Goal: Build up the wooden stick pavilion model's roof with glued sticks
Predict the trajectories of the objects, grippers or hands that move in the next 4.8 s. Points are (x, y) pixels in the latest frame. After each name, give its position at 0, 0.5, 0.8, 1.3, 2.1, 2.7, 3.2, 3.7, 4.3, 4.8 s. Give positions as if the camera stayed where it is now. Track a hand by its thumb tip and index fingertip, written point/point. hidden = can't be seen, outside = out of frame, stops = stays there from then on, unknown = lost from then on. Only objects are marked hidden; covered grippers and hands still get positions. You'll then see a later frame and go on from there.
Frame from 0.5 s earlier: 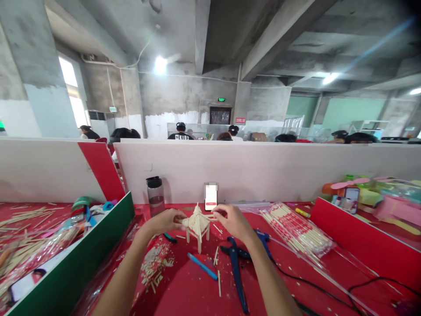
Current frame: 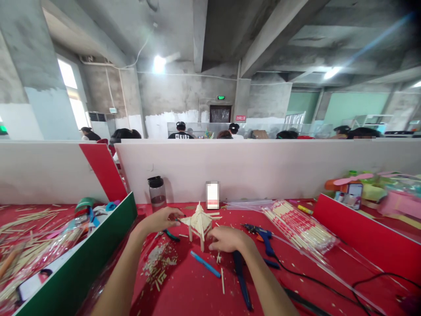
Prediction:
wooden stick pavilion model: (199, 224) (200, 221) (201, 221) (201, 221) (206, 212) (206, 212) (206, 212) (205, 214) (204, 217) (206, 219)
left hand: (180, 223)/(184, 218) (187, 226)/(183, 224) (191, 229)/(184, 229) (192, 226)/(183, 229) (196, 223)/(194, 224) (196, 225)/(191, 224) (194, 224)/(192, 225) (196, 220)/(196, 215) (189, 220)/(192, 213) unknown
right hand: (212, 249)/(207, 247) (214, 245)/(211, 239) (215, 245)/(213, 238) (215, 243)/(213, 239) (212, 217)/(209, 220) (212, 218)/(210, 221) (212, 218)/(211, 222) (211, 218)/(211, 226) (210, 218)/(210, 229) (209, 225)/(212, 235)

